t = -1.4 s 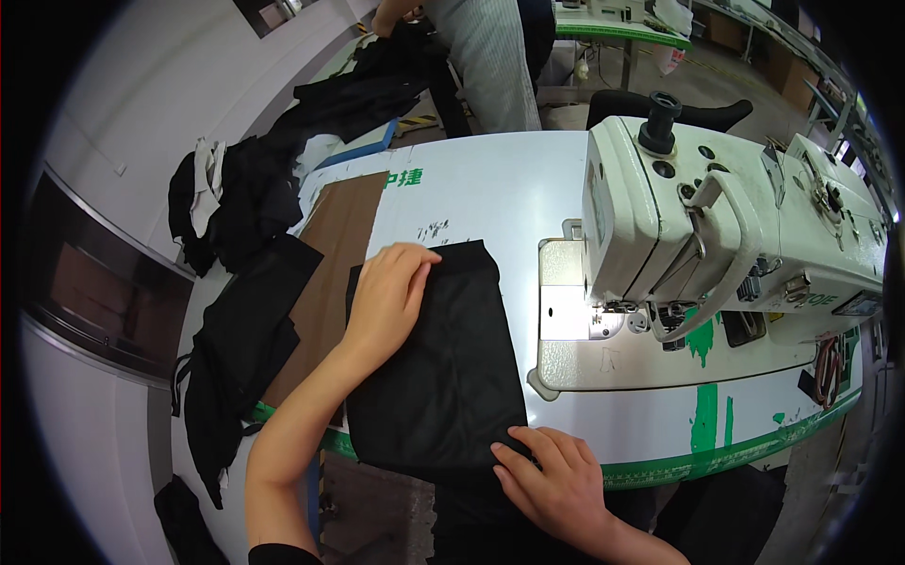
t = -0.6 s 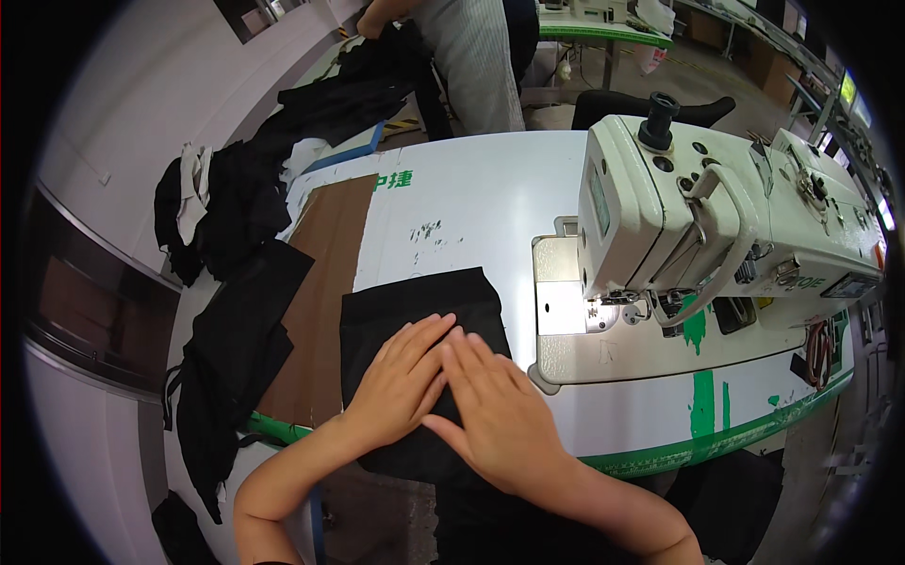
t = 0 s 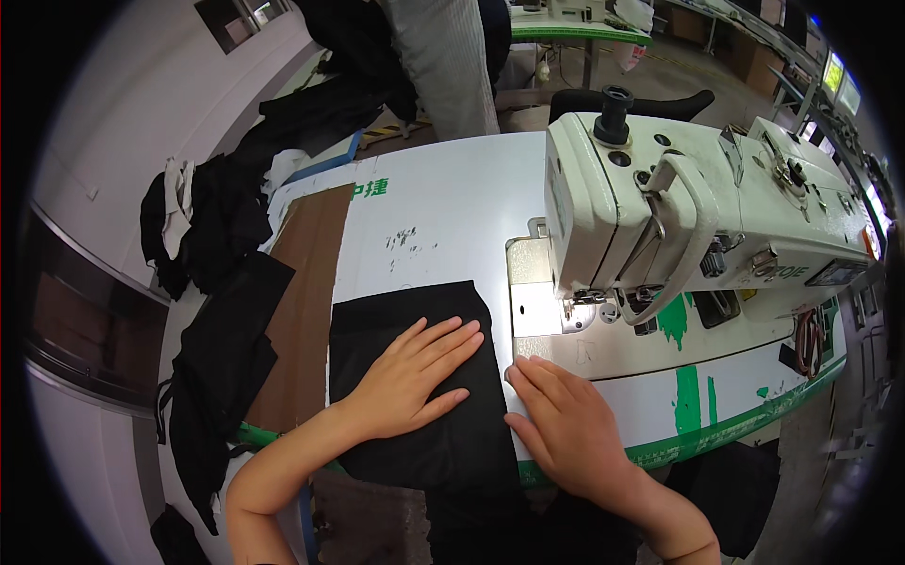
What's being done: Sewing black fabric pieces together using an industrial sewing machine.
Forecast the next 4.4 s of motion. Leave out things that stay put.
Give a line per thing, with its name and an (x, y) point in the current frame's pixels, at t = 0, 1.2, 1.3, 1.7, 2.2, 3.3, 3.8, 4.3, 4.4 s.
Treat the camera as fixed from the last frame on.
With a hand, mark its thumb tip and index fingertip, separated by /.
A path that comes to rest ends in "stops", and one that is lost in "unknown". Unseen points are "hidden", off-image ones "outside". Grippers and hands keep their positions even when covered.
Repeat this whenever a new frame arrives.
black fabric garment panel: (421, 393) (487, 384) (488, 384) (488, 383) (484, 383) (487, 376) (488, 367) (486, 362) (488, 359)
left hand: (464, 397)/(480, 337) (541, 395)/(556, 336) (542, 396)/(557, 337) (545, 394)/(563, 347) (545, 395)/(566, 351) (548, 429)/(573, 383) unknown
right hand: (512, 417)/(521, 368) (576, 358)/(577, 338) (577, 361)/(577, 341) (582, 355)/(583, 343) (593, 362)/(581, 341) (584, 362)/(578, 344) (583, 364)/(581, 344) (585, 370)/(600, 356) (588, 365)/(607, 353)

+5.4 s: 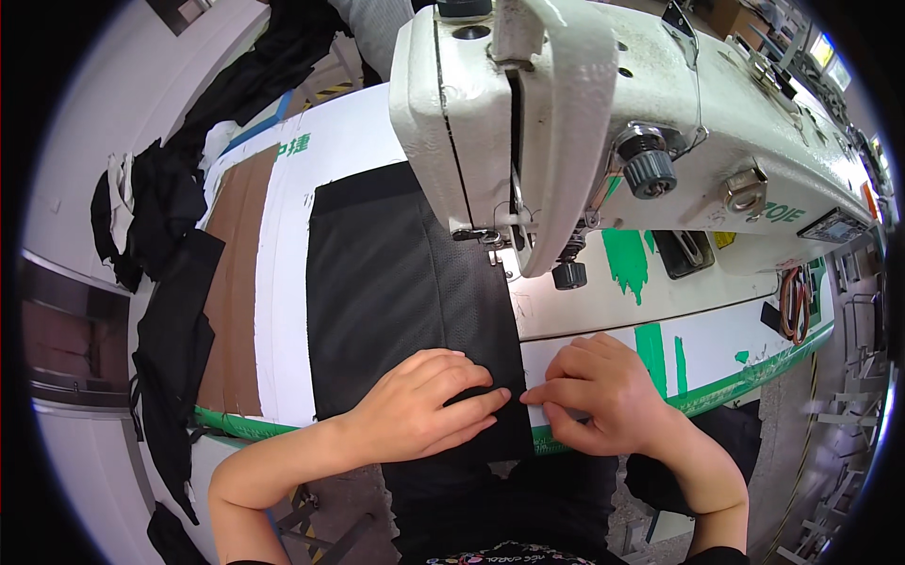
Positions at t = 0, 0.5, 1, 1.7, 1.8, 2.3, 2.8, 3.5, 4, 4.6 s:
black fabric garment panel: (416, 325) (416, 325) (408, 321) (407, 313) (407, 312) (407, 310) (403, 298) (400, 291) (398, 283) (395, 271)
left hand: (487, 422)/(505, 397) (486, 432)/(516, 397) (484, 440)/(520, 400) (478, 425)/(515, 389) (480, 422)/(515, 382) unknown
right hand: (557, 404)/(537, 402) (558, 406)/(540, 403) (541, 324)/(518, 314) (531, 339)/(534, 310) (531, 337)/(535, 305) (528, 329)/(536, 309) (527, 334)/(543, 321) (529, 319)/(543, 312) (522, 331)/(529, 302) (541, 313)/(532, 300)

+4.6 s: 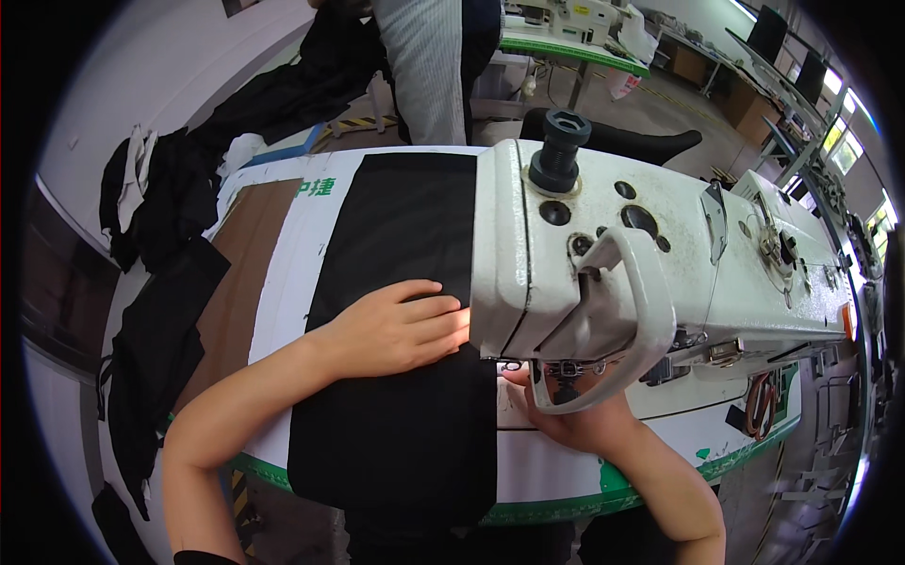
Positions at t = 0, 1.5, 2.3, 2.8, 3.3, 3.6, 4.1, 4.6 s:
black fabric garment panel: (399, 339) (335, 382) (388, 338) (397, 317) (401, 287) (400, 280) (396, 281) (392, 281)
left hand: (448, 351)/(450, 335) (356, 295)/(366, 274) (440, 339)/(447, 281) (452, 430)/(477, 409) (463, 394)/(475, 371) (469, 385)/(464, 361) (466, 394)/(481, 373) (457, 397)/(491, 379)
right hand: (527, 399)/(521, 386) (441, 471)/(430, 445) (506, 461)/(494, 436) (500, 468)/(494, 442) (501, 443)/(492, 414) (505, 442)/(493, 406) (503, 443)/(490, 408) (526, 412)/(516, 397)

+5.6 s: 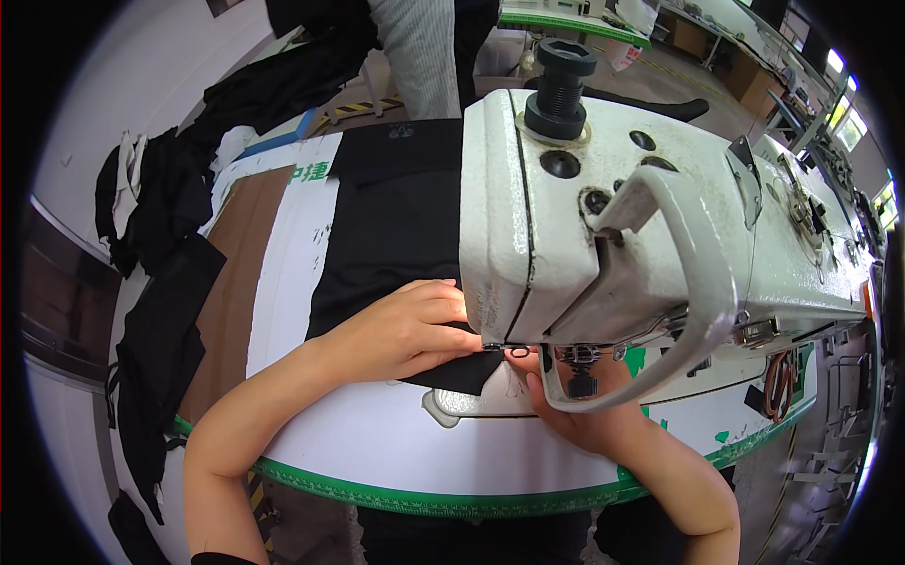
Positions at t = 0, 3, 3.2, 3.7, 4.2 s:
black fabric garment panel: (161, 342) (161, 342) (161, 342) (165, 349) (255, 408)
left hand: (460, 356)/(479, 347) (321, 438)/(329, 419) (211, 342)/(207, 329) (163, 283)/(174, 291) (350, 490)/(356, 454)
right hand: (526, 395)/(519, 365) (718, 479)/(724, 474) (718, 478)/(723, 471) (696, 491)/(695, 470) (418, 472)/(397, 448)

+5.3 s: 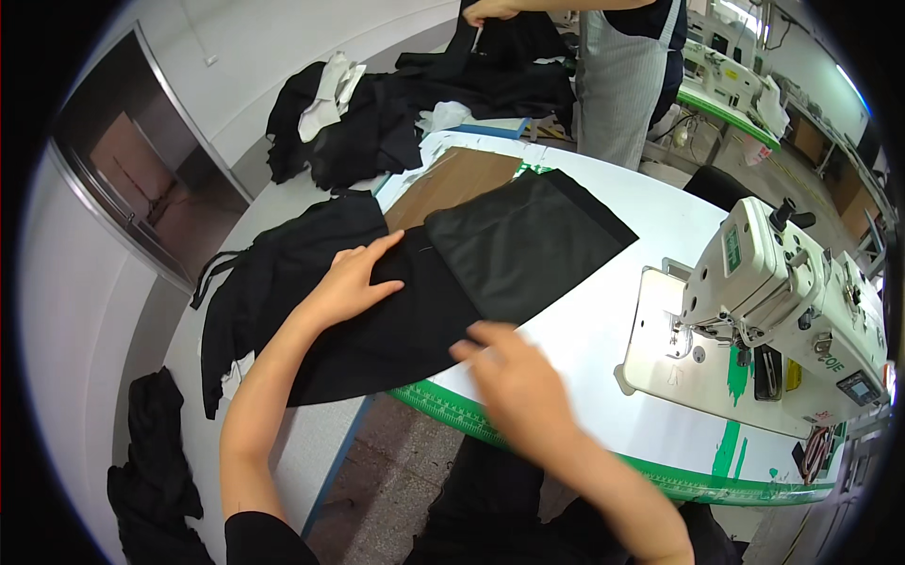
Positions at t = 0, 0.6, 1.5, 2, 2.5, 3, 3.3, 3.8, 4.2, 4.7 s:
black fabric garment panel: (445, 282) (550, 329) (600, 347) (598, 342) (595, 345) (591, 350) (582, 355) (581, 347) stops
left hand: (399, 286)/(405, 235) (502, 325)/(516, 283) (591, 398)/(607, 391) (591, 402)/(613, 393) (590, 406)/(614, 393) (583, 416)/(617, 383) (592, 407)/(603, 369) (601, 284)/(589, 269) (608, 277)/(590, 278) (609, 281)/(590, 278)
right hand: (481, 371)/(469, 341) (572, 476)/(562, 458) (629, 411)/(643, 402) (638, 422)/(647, 417) (629, 407)/(640, 411) (632, 412)/(642, 414) (621, 431)/(634, 432) (604, 450)/(619, 450) (606, 459)/(621, 455) (608, 461)/(622, 458)

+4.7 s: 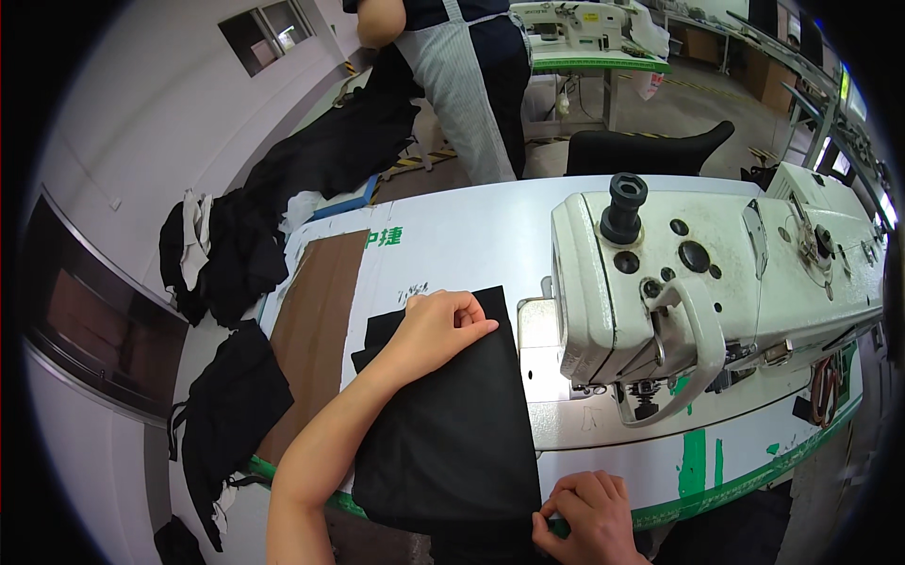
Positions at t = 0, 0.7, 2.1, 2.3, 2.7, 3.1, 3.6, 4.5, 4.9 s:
black fabric garment panel: (447, 429) (454, 435) (461, 438) (457, 435) (457, 430) (460, 430) (456, 435) (482, 466) (483, 471)
left hand: (491, 327)/(472, 330) (486, 319)/(470, 319) (490, 318)/(472, 319) (494, 322)/(475, 327) (490, 324)/(473, 330) (489, 325)/(478, 326) (499, 379)/(500, 337) (550, 471)/(572, 427) (546, 487)/(566, 443)
right hand: (545, 517)/(555, 515) (544, 516)/(556, 512) (562, 511)/(569, 507) (558, 515)/(550, 507) (558, 516)/(553, 508) (557, 516)/(553, 510) (557, 520)/(552, 509) (599, 427)/(592, 405) (592, 426)/(585, 405)

